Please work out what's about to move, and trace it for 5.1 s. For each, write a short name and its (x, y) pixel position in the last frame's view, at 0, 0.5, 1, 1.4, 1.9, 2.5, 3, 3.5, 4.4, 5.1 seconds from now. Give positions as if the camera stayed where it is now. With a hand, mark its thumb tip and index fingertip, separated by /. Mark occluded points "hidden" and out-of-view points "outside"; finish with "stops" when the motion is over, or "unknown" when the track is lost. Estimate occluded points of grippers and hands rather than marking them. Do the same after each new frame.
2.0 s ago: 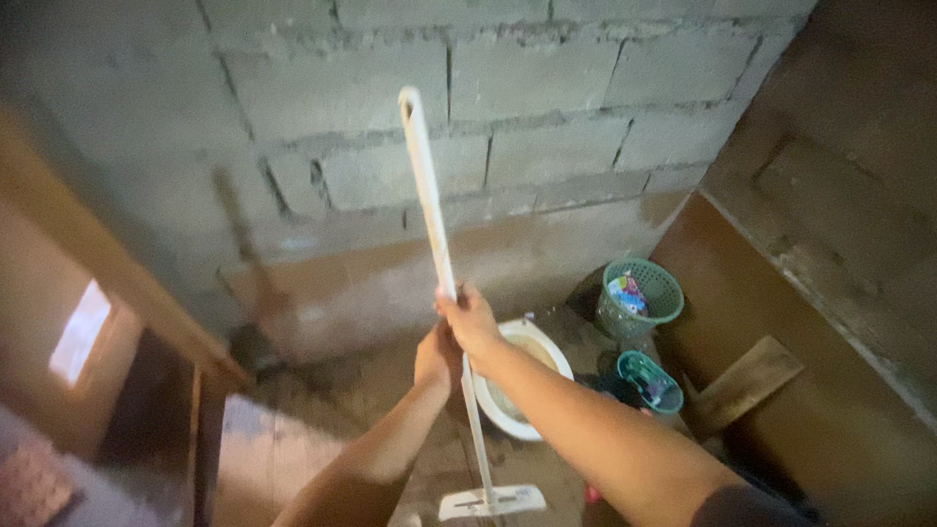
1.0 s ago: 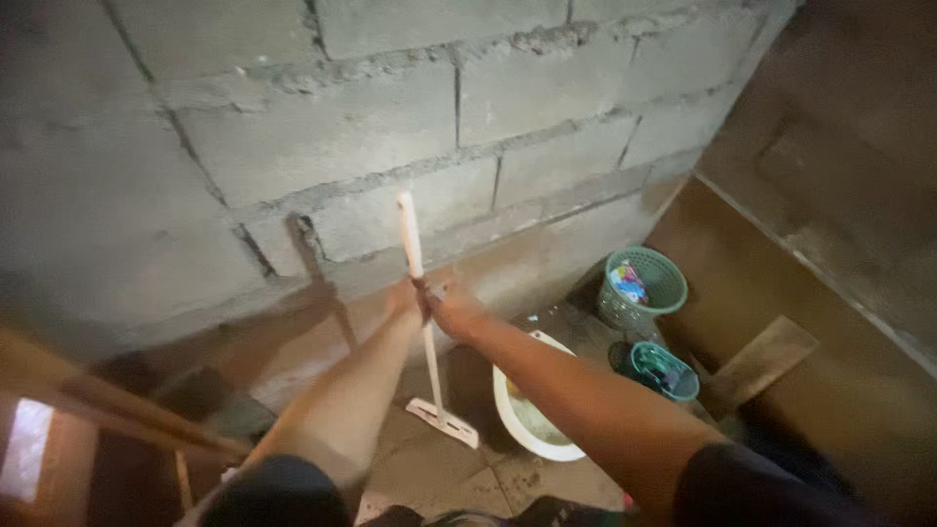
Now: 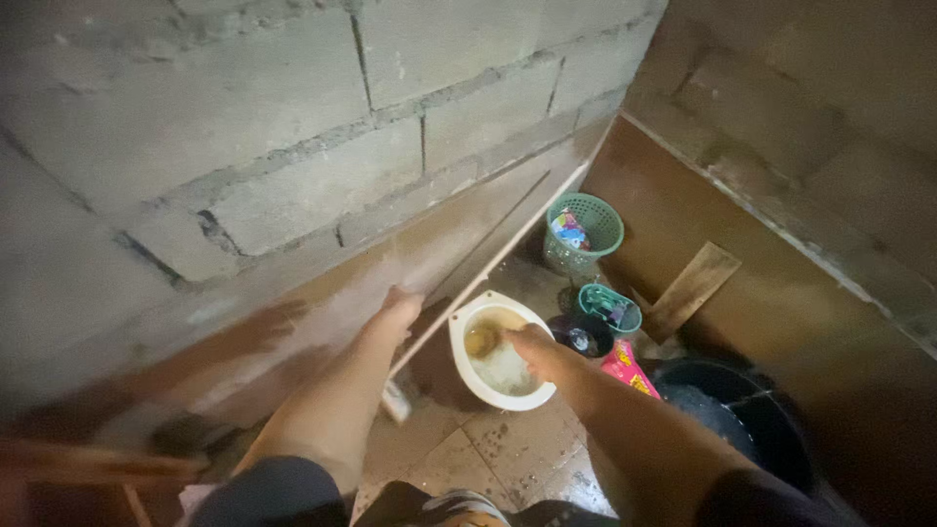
black plastic water dipper: (580, 337) (580, 337) (580, 337) (580, 337) (580, 337) (580, 337) (580, 337) (575, 341) (738, 343) (887, 378)
left hand: (421, 296)/(403, 290) (532, 314)/(528, 309) (686, 358)/(684, 350) (854, 374)/(848, 366) (807, 399)/(800, 394) (641, 343)/(639, 344) (565, 316)/(557, 298) (542, 348)/(536, 342) (737, 368)/(720, 362) (877, 382)/(858, 368)
right hand: (505, 333)/(511, 342) (579, 361)/(593, 355) (793, 413)/(807, 423) outside outside (743, 335)/(746, 341) (575, 333)/(571, 322) (569, 330)/(567, 328) (812, 399)/(803, 395) (883, 406)/(871, 417)

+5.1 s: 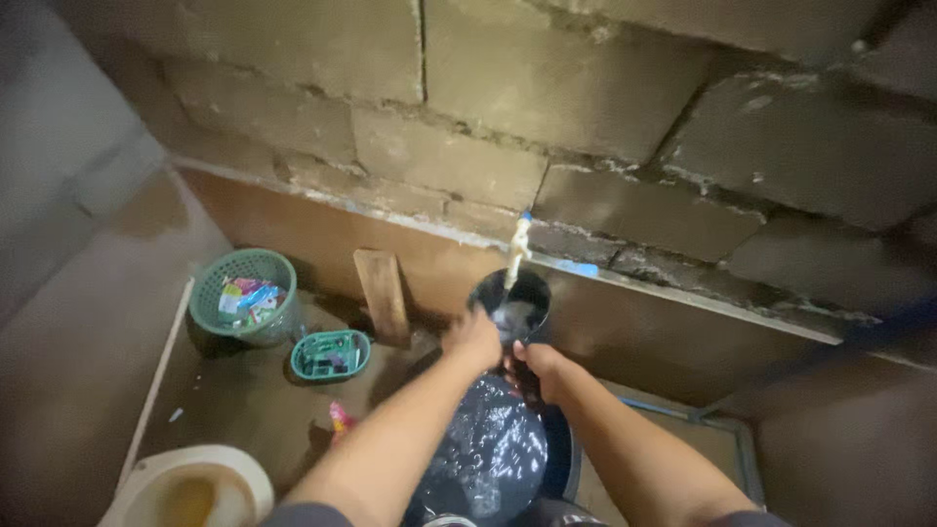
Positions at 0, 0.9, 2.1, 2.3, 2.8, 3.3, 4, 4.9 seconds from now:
black plastic water dipper: (511, 307) (521, 304) (507, 311) (492, 312) (513, 320) (503, 320) (495, 321) (112, 382)
left hand: (490, 329)/(479, 319) (522, 267)/(519, 258) (421, 318)/(418, 300) (414, 327)/(415, 309) (390, 347)/(394, 331) (364, 362)/(369, 345) (309, 393)/(314, 380) (116, 443)/(121, 444)
right hand: (512, 342)/(506, 359) (534, 336)/(533, 356) (512, 337)/(510, 355) (508, 338)/(510, 356) (512, 340)/(512, 352) (499, 339)/(498, 349) (481, 342)/(479, 347) (150, 430)/(181, 411)

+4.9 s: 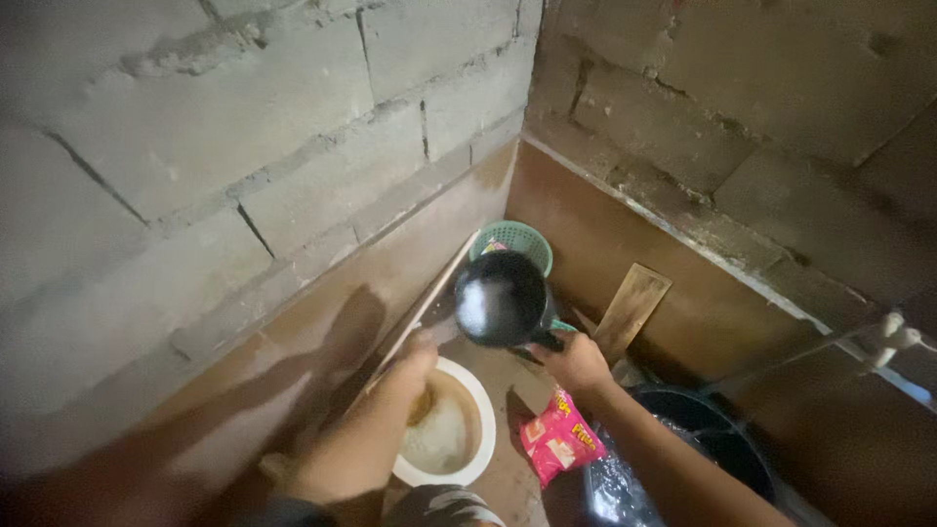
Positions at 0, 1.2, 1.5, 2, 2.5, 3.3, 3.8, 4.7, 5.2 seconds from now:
long-handled white scrub brush: (387, 357) (387, 357) (387, 357) (417, 324) (388, 327) (277, 419) outside outside outside
black plastic water dipper: (502, 299) (480, 247) (483, 271) (479, 314) (472, 316) (432, 302) (511, 389) outside outside
left hand: (436, 337)/(431, 338) (405, 312)/(401, 312) (423, 314)/(419, 311) (434, 326)/(415, 313) (402, 315)/(392, 315) (278, 395)/(290, 409) (259, 512)/(282, 519) outside outside
right hand: (533, 349)/(545, 344) (498, 292)/(496, 309) (488, 311)/(488, 327) (484, 342)/(482, 348) (505, 361)/(492, 356) (453, 303)/(454, 309) (494, 413)/(500, 390) outside outside

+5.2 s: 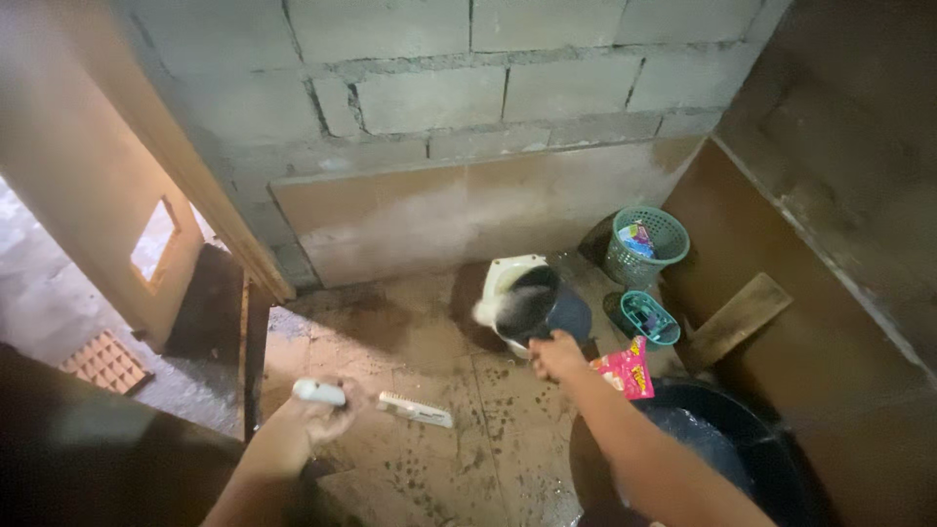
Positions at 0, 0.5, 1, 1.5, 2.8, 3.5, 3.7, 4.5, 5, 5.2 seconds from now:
long-handled white scrub brush: (359, 401) (418, 332) (463, 353) (464, 356) (520, 323) (644, 308) (670, 335) (643, 334) (642, 345) (641, 351)
black plastic water dipper: (542, 310) (589, 311) (554, 278) (627, 322) (799, 439) (879, 501) stops
left hand: (337, 385)/(358, 387) (414, 328)/(423, 328) (469, 343)/(479, 345) (460, 347)/(475, 347) (547, 329)/(548, 324) (687, 347)/(696, 361) (731, 382)/(725, 381) (688, 364)/(686, 358) (637, 363)/(648, 374) (637, 363)/(642, 375)
right hand: (532, 342)/(544, 334) (554, 335)/(562, 331) (538, 330)/(551, 311) (581, 352)/(588, 343) (747, 411)/(744, 421) (716, 369)/(693, 394) (783, 414)/(763, 410) (752, 398)/(725, 391) (785, 430)/(757, 423) (767, 424)/(739, 419)

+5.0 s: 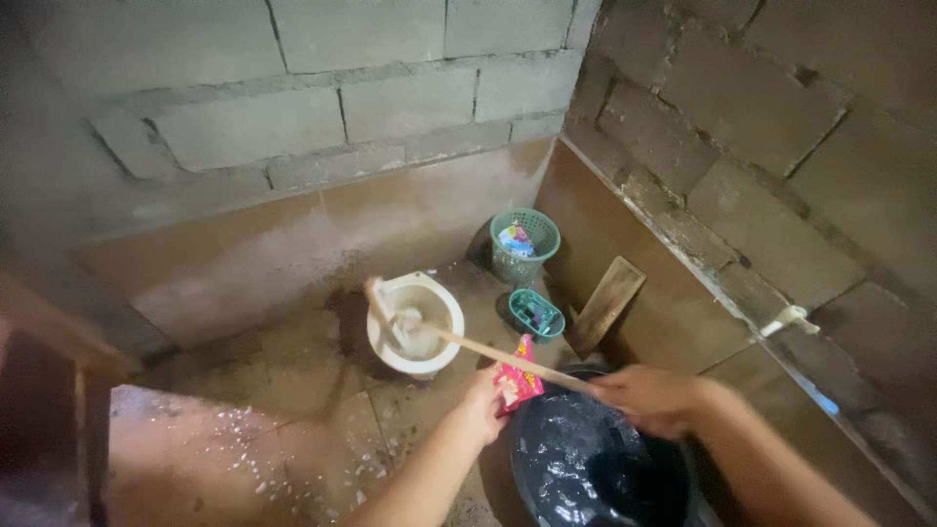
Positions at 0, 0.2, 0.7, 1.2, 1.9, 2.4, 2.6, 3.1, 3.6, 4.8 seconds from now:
long-handled white scrub brush: (483, 350) (484, 356) (492, 364) (490, 381) (494, 295) (495, 293) (488, 297) (511, 312) (511, 316) (513, 306)
left hand: (497, 365)/(510, 373) (499, 364)/(508, 375) (500, 372)/(513, 380) (521, 426)/(541, 397) (530, 280)/(533, 278) (533, 278)/(529, 279) (540, 302)/(537, 301) (582, 309)/(575, 307) (575, 319)/(570, 319) (549, 322)/(543, 296)
right hand: (614, 405)/(594, 403) (600, 402)/(580, 402) (601, 428)/(580, 417) (582, 430)/(574, 436) (555, 234)/(548, 271) (570, 209)/(566, 255) (580, 229)/(569, 267) (638, 250)/(627, 275) (638, 250)/(623, 285) (678, 283)/(664, 286)

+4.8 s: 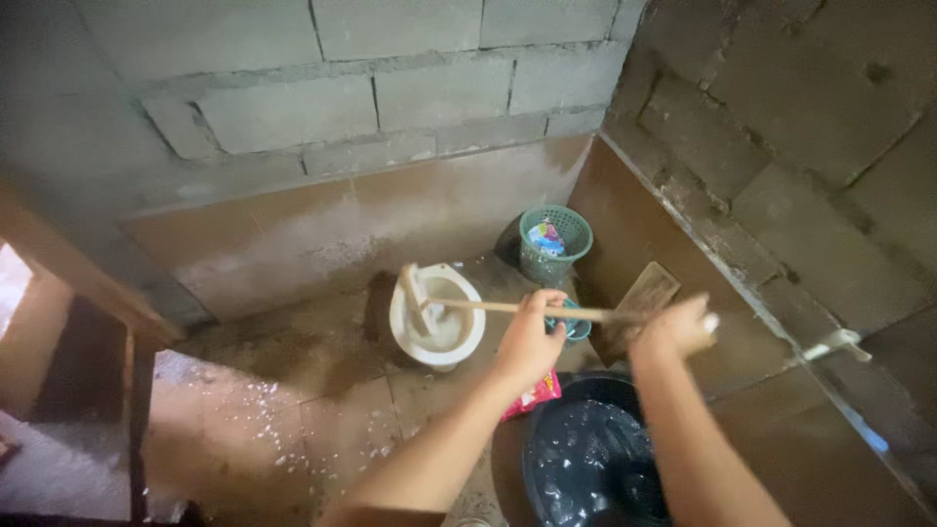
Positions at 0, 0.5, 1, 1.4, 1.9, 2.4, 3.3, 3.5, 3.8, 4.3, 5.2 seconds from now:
long-handled white scrub brush: (527, 309) (527, 312) (514, 313) (510, 309) (513, 317) (510, 312) (496, 321) (441, 332) (344, 398) (350, 397) (310, 359)
left hand: (563, 329)/(559, 301) (563, 335)/(560, 307) (548, 336)/(538, 313) (523, 350)/(515, 319) (526, 348)/(502, 311) (501, 341)/(481, 316) (483, 309)/(521, 317) (452, 313)/(471, 313) (381, 374)/(397, 370) (384, 405)/(396, 422) (301, 369)/(304, 356)
right hand: (708, 296)/(693, 298) (693, 301)/(678, 311) (644, 293)/(618, 316) (656, 258)/(639, 290) (629, 265)/(614, 308) (613, 275)/(609, 320) (665, 259)/(665, 310) (528, 283)/(526, 329) (327, 414)/(328, 404) (367, 436)/(375, 436) (354, 385)/(353, 376)

